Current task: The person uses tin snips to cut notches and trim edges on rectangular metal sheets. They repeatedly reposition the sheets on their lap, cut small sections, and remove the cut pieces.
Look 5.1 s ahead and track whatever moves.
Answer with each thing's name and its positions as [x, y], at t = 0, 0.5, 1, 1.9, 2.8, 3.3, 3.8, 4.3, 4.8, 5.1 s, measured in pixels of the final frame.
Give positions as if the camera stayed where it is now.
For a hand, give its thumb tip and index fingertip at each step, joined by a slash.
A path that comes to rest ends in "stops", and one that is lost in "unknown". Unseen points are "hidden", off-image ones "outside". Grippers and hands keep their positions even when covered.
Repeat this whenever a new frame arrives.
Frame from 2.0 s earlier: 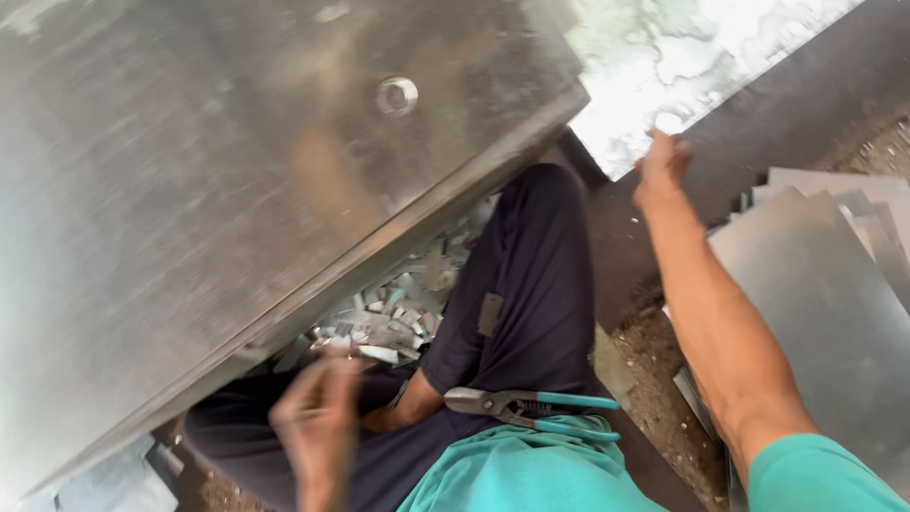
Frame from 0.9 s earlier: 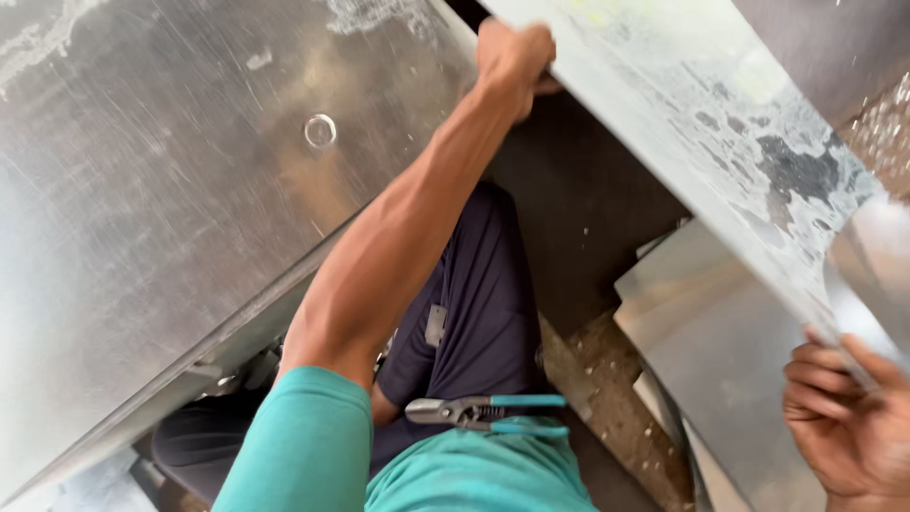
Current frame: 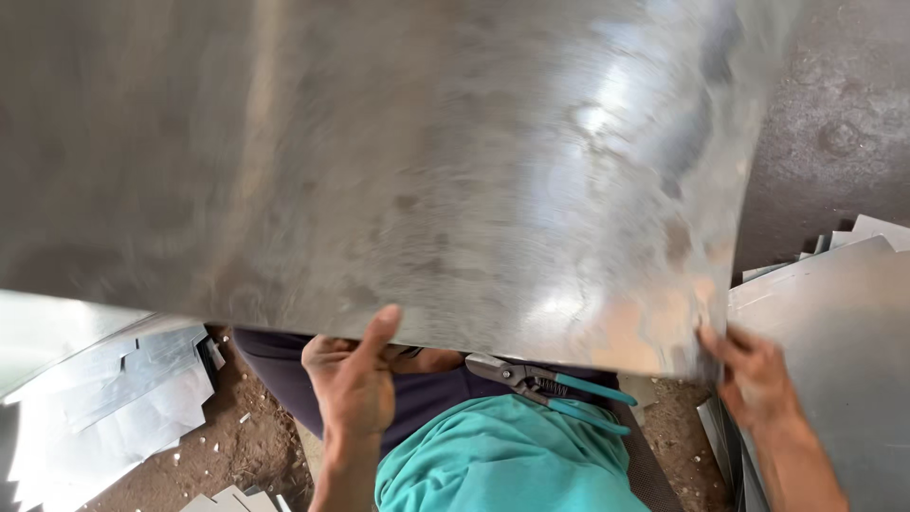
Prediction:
large mottled metal sheet: [412, 171] [257, 208] [319, 226] [351, 221] [353, 243] [363, 232] [462, 205] [356, 315] [356, 322] [351, 328]
teal-handled tin snips: [537, 387] [537, 387] [537, 387] [537, 387] [537, 387] [537, 387] [568, 335] [477, 359] [411, 360] [445, 345]
small notched metal template: [572, 246] [572, 246] hidden hidden [572, 195] [613, 203] [629, 210] stops
left hand: [383, 316]/[380, 316] [199, 296]/[221, 306] [480, 193]/[517, 117] [468, 219]/[517, 160] [478, 227]/[513, 167] [497, 248]/[527, 196] [493, 249]/[497, 218] [398, 383]/[394, 359] [406, 384]/[406, 354] [389, 379]/[396, 369]
right hand: [699, 334]/[689, 330] [576, 117]/[567, 153] [534, 272]/[530, 264] [565, 174]/[572, 157] [523, 204]/[532, 192] [616, 225]/[629, 202] [647, 342]/[656, 334] [650, 379]/[605, 355] [590, 368]/[568, 356] [612, 347]/[611, 345]

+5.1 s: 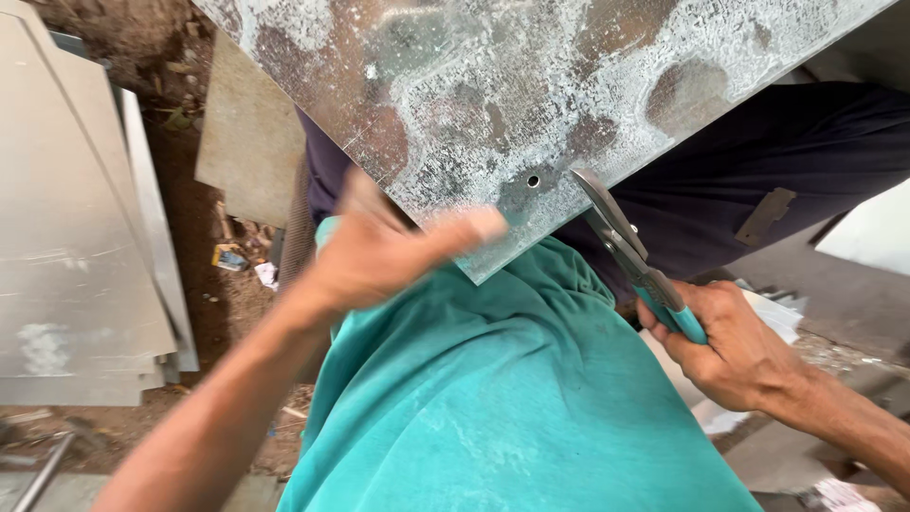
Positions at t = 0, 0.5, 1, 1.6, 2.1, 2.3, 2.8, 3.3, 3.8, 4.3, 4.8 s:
large mottled metal sheet: [498, 92] [586, 3] [649, 24] outside outside outside outside outside outside outside outside
teal-handled tin snips: [636, 263] [702, 279] [690, 248] [721, 222] [757, 208] [765, 207] [839, 176] [772, 147] [751, 126] [707, 171] [606, 144]
left hand: [486, 215]/[484, 198] [692, 170]/[684, 148] [729, 172]/[717, 151] [715, 179]/[707, 158] [716, 196]/[712, 177] [726, 196]/[728, 176] [707, 196]/[707, 150] [744, 53]/[736, 43] [748, 53]/[749, 43] [847, 22]/[843, 17] [433, 21]/outside
right hand: [672, 340]/[659, 330] [631, 380]/[602, 307] [629, 341]/[611, 277] [635, 293]/[619, 269] [634, 279]/[628, 257] [645, 275]/[637, 256] [696, 269]/[686, 257] [621, 246]/[612, 182] [616, 218]/[606, 179] [599, 263]/[592, 241] [675, 297]/[603, 240]

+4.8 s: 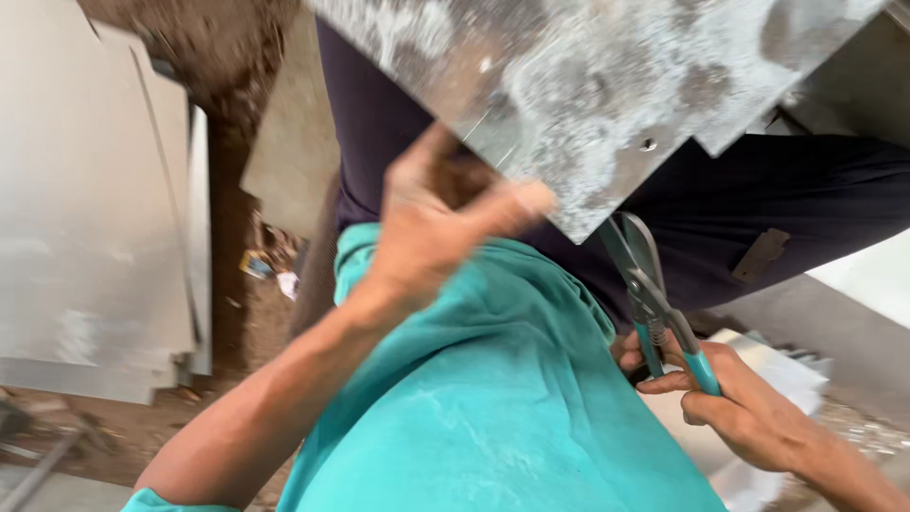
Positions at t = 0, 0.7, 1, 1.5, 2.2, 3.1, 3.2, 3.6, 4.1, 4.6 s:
large mottled metal sheet: [597, 78] [567, 81] [568, 77] [566, 74] outside outside outside outside outside outside
teal-handled tin snips: [654, 302] [640, 283] [636, 282] [633, 289] [688, 266] [714, 241] [710, 250] [703, 262] [696, 224] [743, 210]
thin metal strip: hidden hidden hidden [522, 228] [664, 185] hidden hidden hidden hidden hidden
left hand: [523, 199]/[506, 135] [528, 212]/[504, 123] [535, 225]/[514, 127] [548, 239]/[533, 200] [670, 142]/[675, 131] [735, 117]/[732, 98] [715, 126]/[711, 114] [727, 135]/[723, 117] [783, 124]/[782, 102] [751, 116]/[743, 99]
right hand: [697, 415]/[630, 349] [698, 384]/[658, 347] [689, 366]/[662, 340] [678, 370]/[667, 330] [643, 357]/[624, 306] [655, 334]/[642, 306] [664, 348]/[645, 308] [706, 360]/[694, 333] [624, 327]/[614, 268] [708, 297]/[700, 277]

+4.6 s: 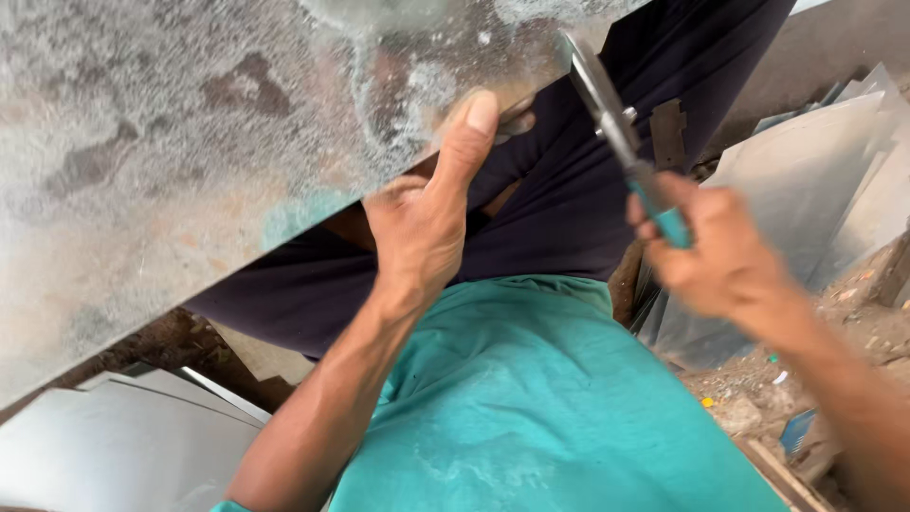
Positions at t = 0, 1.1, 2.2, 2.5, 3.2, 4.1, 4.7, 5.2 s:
large mottled metal sheet: [242, 128] [213, 145] [73, 161] [86, 125] [64, 119] outside outside outside
teal-handled tin snips: [623, 142] [531, 190] [574, 221] [581, 222] [587, 222] [670, 196] [560, 248] [520, 193]
left hand: [496, 120]/[494, 93] [506, 135]/[501, 108] [539, 126]/[536, 87] [523, 96]/[508, 84] [505, 131]/[513, 121] [602, 211]/[573, 225] [498, 165]/[526, 71] [404, 31]/outside
right hand: [638, 250]/[624, 231] [518, 330]/[502, 290] [576, 301]/[571, 291] [578, 304]/[572, 297] [586, 300]/[577, 295] [637, 298]/[617, 280] [574, 340]/[554, 325] [553, 303]/[535, 298]

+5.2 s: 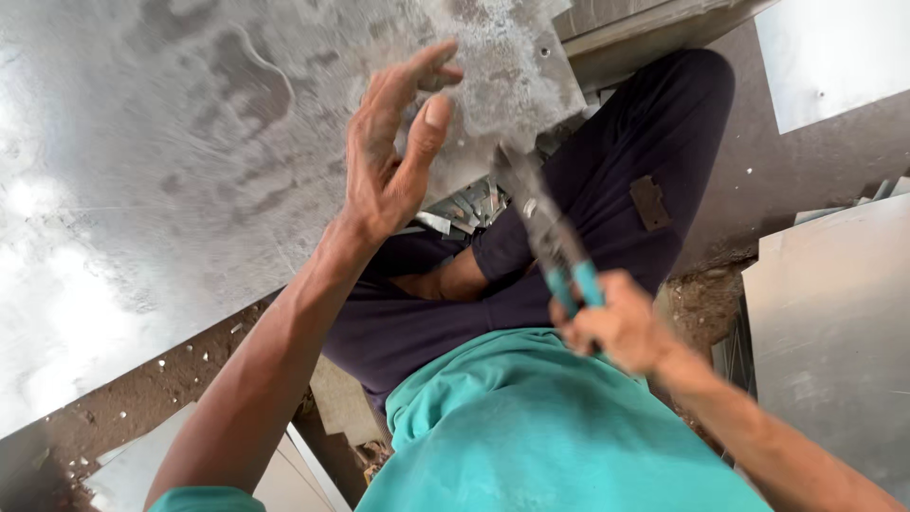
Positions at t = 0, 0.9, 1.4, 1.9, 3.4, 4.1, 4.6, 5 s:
large mottled metal sheet: [242, 149] [236, 185] [244, 198] [284, 188] [302, 199] [296, 205] [318, 204] [325, 201]
teal-handled tin snips: [547, 235] [591, 255] [591, 243] [600, 256] [618, 234] [542, 248] [543, 229] [560, 216]
left hand: [447, 111]/[449, 50] [501, 156]/[481, 166] [519, 147]/[504, 149] [559, 178]/[553, 155] [559, 243]/[544, 193] [355, 224]/[361, 208] [375, 221]/[395, 202] [386, 218]/[398, 202]
right hand: [584, 326]/[569, 323] [605, 332]/[587, 327] [604, 319]/[585, 315] [613, 315]/[594, 312] [607, 305]/[590, 292] [601, 323]/[568, 298] [615, 306]/[579, 275] [634, 269]/[618, 254]

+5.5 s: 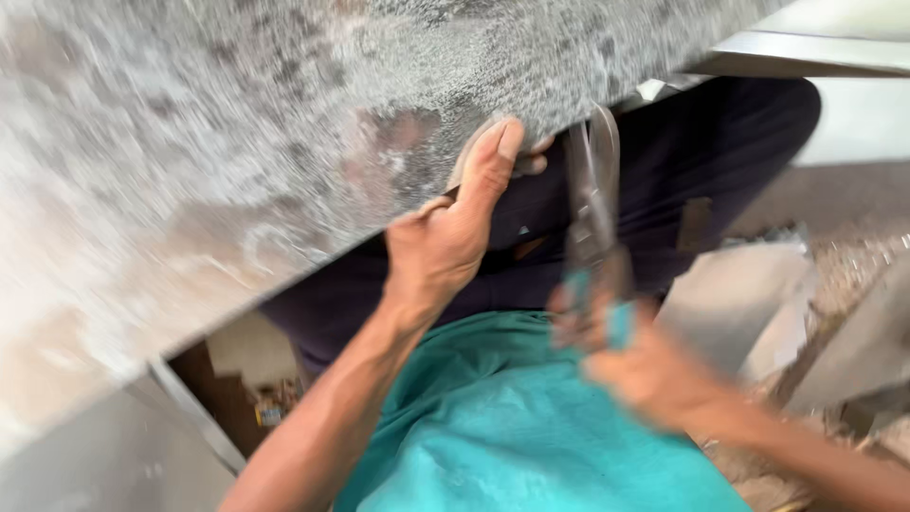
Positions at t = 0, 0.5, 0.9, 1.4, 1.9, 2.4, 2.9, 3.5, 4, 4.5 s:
large mottled metal sheet: [270, 135] [267, 148] [220, 147] [233, 130] [328, 143] [320, 127] [327, 124] [316, 119] [318, 139] [292, 137]
teal-handled tin snips: [596, 235] [567, 225] [605, 262] [581, 314] [581, 314] [640, 303] [606, 212] [626, 192] [563, 225] [612, 200]
left hand: [507, 156]/[507, 130] [543, 155]/[543, 119] [587, 102]/[578, 122] outside [197, 313]/[210, 306] [452, 144]/[446, 110] [448, 171]/[466, 154] [465, 162]/[471, 143] [538, 182]/[545, 155] [523, 127]/[533, 133]
right hand: [572, 356]/[540, 286] [506, 323]/[508, 311] [619, 331]/[628, 304] [529, 129]/[512, 138] [637, 250]/[654, 244] [648, 354]/[650, 330] [674, 300]/[622, 258] [694, 267]/[677, 253] [537, 338]/[536, 319] [636, 282]/[644, 265]

